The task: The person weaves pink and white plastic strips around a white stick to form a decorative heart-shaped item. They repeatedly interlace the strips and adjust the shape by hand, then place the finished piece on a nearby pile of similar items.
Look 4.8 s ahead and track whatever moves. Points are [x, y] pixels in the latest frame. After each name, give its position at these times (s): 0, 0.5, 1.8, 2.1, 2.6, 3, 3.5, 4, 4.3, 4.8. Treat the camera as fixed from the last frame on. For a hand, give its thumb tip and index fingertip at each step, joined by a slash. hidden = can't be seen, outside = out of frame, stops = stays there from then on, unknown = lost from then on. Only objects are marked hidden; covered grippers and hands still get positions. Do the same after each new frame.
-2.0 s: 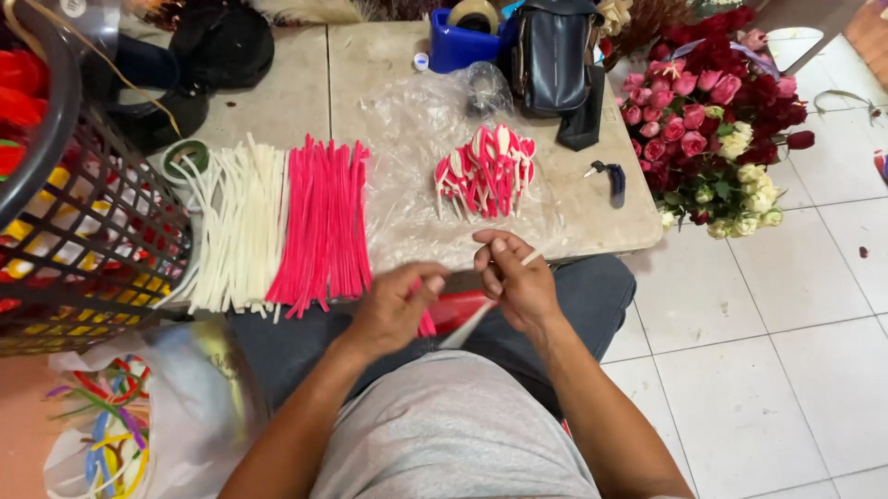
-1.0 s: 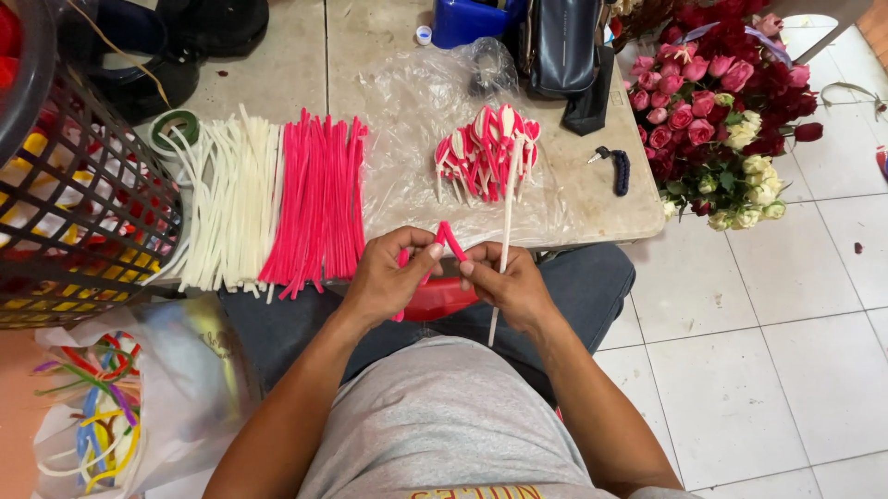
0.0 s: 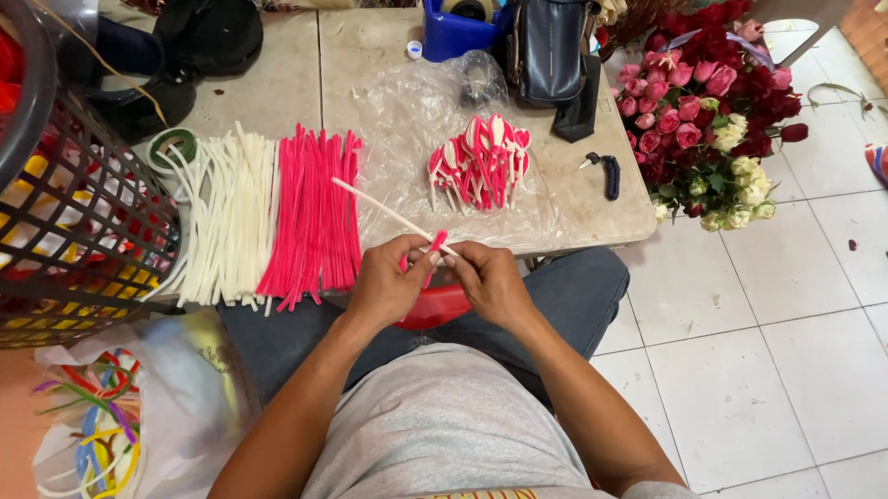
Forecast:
long white pipe cleaner: [441, 245] [440, 255] [443, 266] [444, 260] [444, 259] [445, 259] [462, 257] [441, 279] stops
short pink pipe cleaner: [438, 243] [442, 253] [440, 263] [441, 257] [441, 260] [442, 259] [455, 279] [431, 292] [436, 293] [443, 293]
short pink pipe cleaner: [404, 265] hidden hidden hidden hidden [408, 276] [395, 298] [429, 242] stops
left hand: [434, 256]/[435, 248] [437, 271]/[447, 254] [431, 282]/[438, 268] [438, 279]/[443, 263] [440, 277]/[445, 265] [433, 277]/[443, 243] [410, 264]/[427, 233] [429, 249]/[417, 231] [432, 254]/[433, 248] [419, 252]/[430, 229]
right hand: [444, 254]/[434, 256] [443, 260]/[437, 264] [450, 272]/[452, 272] [448, 261]/[452, 262] [450, 257]/[443, 248] [444, 264]/[442, 248] [460, 258]/[459, 266] [434, 283]/[430, 283] [436, 285]/[431, 284] [439, 291]/[433, 286]

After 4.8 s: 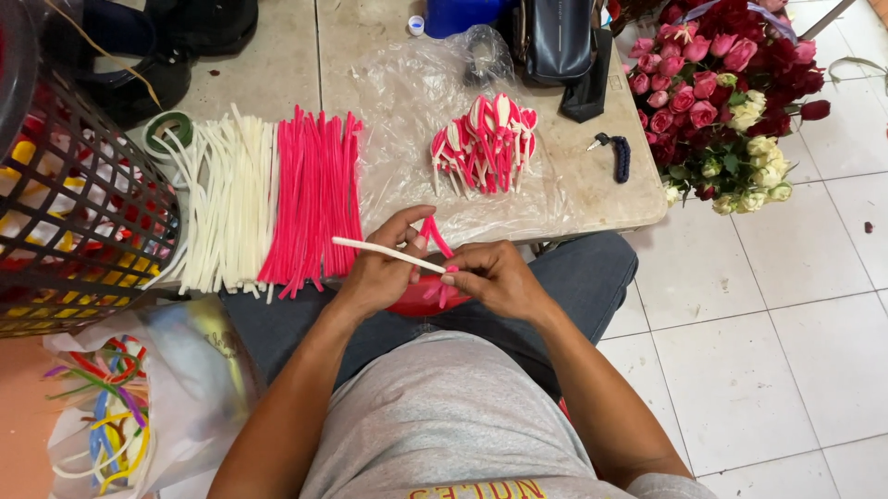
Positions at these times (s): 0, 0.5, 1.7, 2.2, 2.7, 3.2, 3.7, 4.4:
long white pipe cleaner: [447, 270] [438, 272] [447, 241] [444, 247] [440, 248] [441, 245] [410, 246] [455, 265]
short pink pipe cleaner: [447, 281] [443, 276] [450, 258] [450, 265] [452, 270] [440, 269] [413, 264] [443, 280]
short pink pipe cleaner: [430, 226] [421, 230] [441, 241] [432, 245] [429, 253] [436, 259] [404, 245] [433, 283]
left hand: [421, 239]/[433, 215] [420, 230]/[418, 225] [443, 242]/[441, 236] [437, 245]/[438, 243] [442, 252]/[445, 255] [443, 247]/[447, 248] [416, 240]/[422, 247] [445, 285]/[450, 289]
right hand: [443, 279]/[436, 275] [441, 276]/[430, 272] [447, 245]/[443, 250] [452, 253]/[451, 245] [455, 248]/[452, 248] [448, 257]/[449, 258] [465, 283]/[465, 277] [484, 199]/[479, 194]

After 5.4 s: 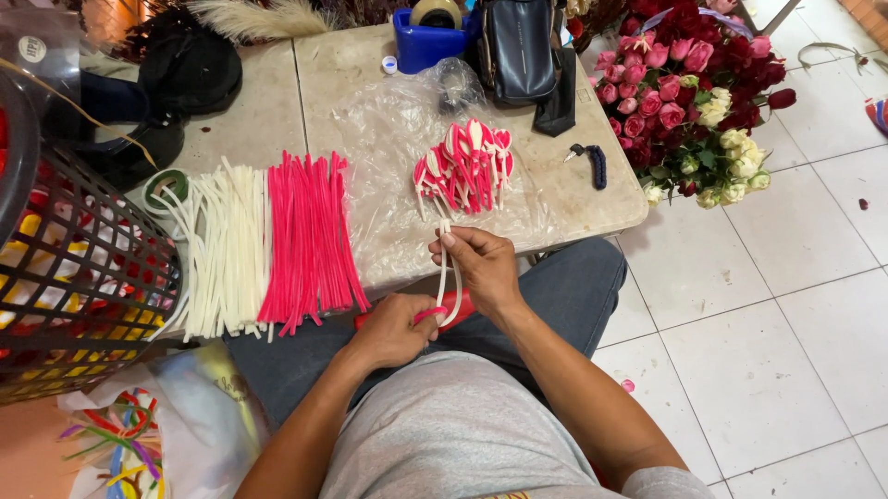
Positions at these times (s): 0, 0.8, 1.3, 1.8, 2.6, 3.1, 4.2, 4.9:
long white pipe cleaner: [445, 305] [449, 243] [444, 247] [450, 260] [445, 266] [449, 276] [442, 269] [443, 250]
short pink pipe cleaner: [434, 313] [438, 260] hidden hidden [433, 277] [440, 280] [436, 264] [441, 267]
short pink pipe cleaner: [423, 316] [433, 261] hidden hidden hidden hidden hidden hidden
left hand: [439, 318]/[439, 333] [434, 266]/[445, 282] [434, 274]/[431, 276] [445, 277]/[446, 284] [433, 276]/[430, 295] [426, 283]/[421, 300] [427, 267]/[440, 272] [441, 274]/[446, 272]
right hand: [443, 235]/[439, 230] [439, 244]/[440, 251] [432, 248]/[439, 270] [444, 247]/[448, 270] [453, 253]/[455, 278] [439, 275]/[438, 273] [441, 270]/[439, 273] [440, 249]/[442, 256]

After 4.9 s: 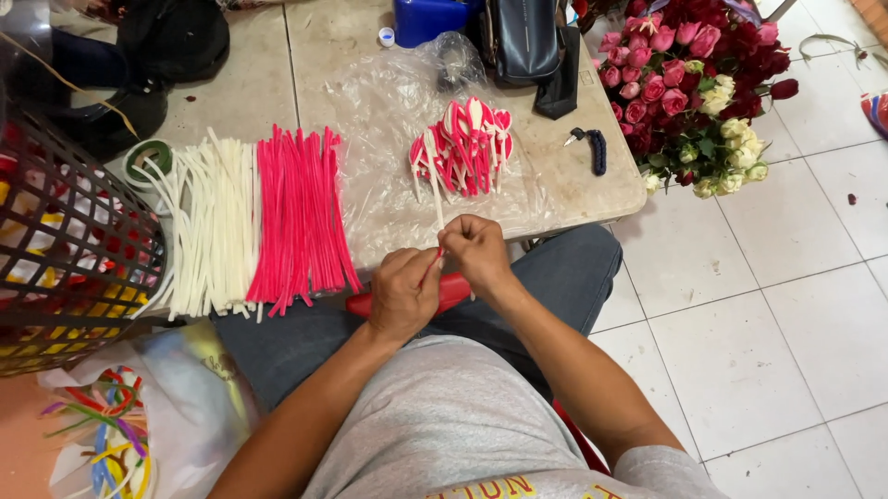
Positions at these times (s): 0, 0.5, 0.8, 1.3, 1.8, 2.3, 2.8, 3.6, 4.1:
long white pipe cleaner: [441, 236] [426, 237] [440, 244] [429, 238] [427, 246] [419, 247] [441, 259] [443, 260] [441, 252]
short pink pipe cleaner: [440, 252] [424, 268] [434, 273] [433, 271] [435, 276] [421, 287] [436, 295] [433, 267] [426, 260]
short pink pipe cleaner: hidden [421, 270] [430, 275] [426, 275] [427, 280] [412, 288] [428, 297] [417, 277] [410, 265]
left hand: [439, 259]/[444, 258] [420, 252]/[427, 245] [433, 257]/[435, 247] [429, 257]/[424, 241] [434, 275]/[433, 255] [425, 256]/[434, 254] [443, 274]/[442, 267] [434, 271]/[442, 268] [431, 262]/[438, 260]
right hand: [439, 234]/[440, 242] [490, 203]/[483, 197] [443, 249]/[439, 248] [431, 274]/[430, 260] [432, 279]/[435, 259] [450, 259]/[455, 244] [438, 252]/[439, 247] [440, 258]/[433, 261] [450, 262]/[445, 238]

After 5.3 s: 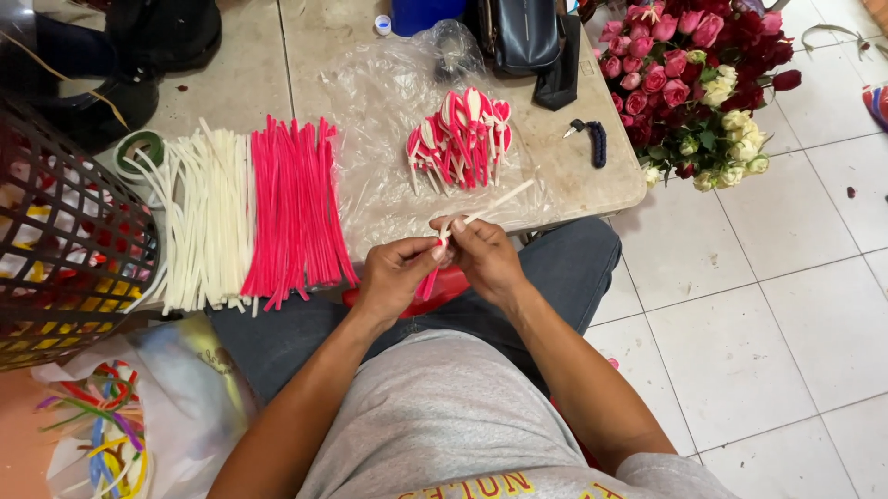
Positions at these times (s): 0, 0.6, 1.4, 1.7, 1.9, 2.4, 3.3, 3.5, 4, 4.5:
long white pipe cleaner: [447, 233] [452, 235] [438, 221] [442, 229] [443, 235] [421, 250] [439, 242] stops
short pink pipe cleaner: [431, 274] [441, 271] [437, 254] [449, 256] [445, 264] [445, 279] [452, 274] stops
short pink pipe cleaner: [426, 279] [422, 260] [430, 256] [428, 247] [422, 252] [428, 282] [433, 275] [433, 257] [421, 260] [418, 258]
left hand: [444, 249]/[443, 239] [439, 253]/[438, 247] [425, 244]/[426, 242] [429, 254]/[428, 248] [426, 256]/[427, 253] [430, 260]/[429, 262] [425, 259]/[426, 242] [425, 262]/[429, 254] [435, 266]/[436, 254] [436, 266]/[437, 261]
right hand: [454, 218]/[442, 234] [445, 229]/[445, 235] [435, 252]/[435, 243] [444, 257]/[448, 247] [451, 261]/[453, 253] [446, 265]/[449, 258] [440, 257]/[438, 251] [441, 258]/[438, 251] [439, 256]/[435, 247] [448, 259]/[441, 246]

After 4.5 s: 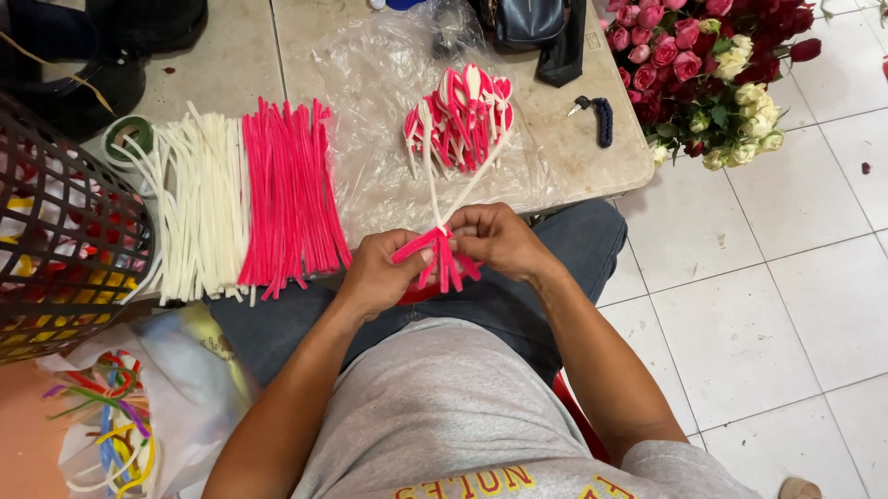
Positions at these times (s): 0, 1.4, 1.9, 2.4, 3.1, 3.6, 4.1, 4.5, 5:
short pink pipe cleaner: [416, 245] [417, 249] [418, 256] [414, 244] [424, 268] [437, 272] stops
left hand: [435, 253]/[436, 248] [431, 250]/[429, 244] [437, 243]/[432, 239] [430, 239]/[433, 234] [431, 235]/[432, 237] [427, 247]/[428, 241] [434, 267]/[432, 259] [439, 259]/[435, 253] [441, 259]/[447, 260]
right hand: [448, 246]/[439, 232] [444, 253]/[443, 249] [445, 249]/[444, 248] [442, 244]/[439, 243] [449, 244]/[446, 253] [436, 250]/[438, 249] [440, 248]/[445, 242] [441, 241]/[446, 230] [441, 238]/[449, 232]

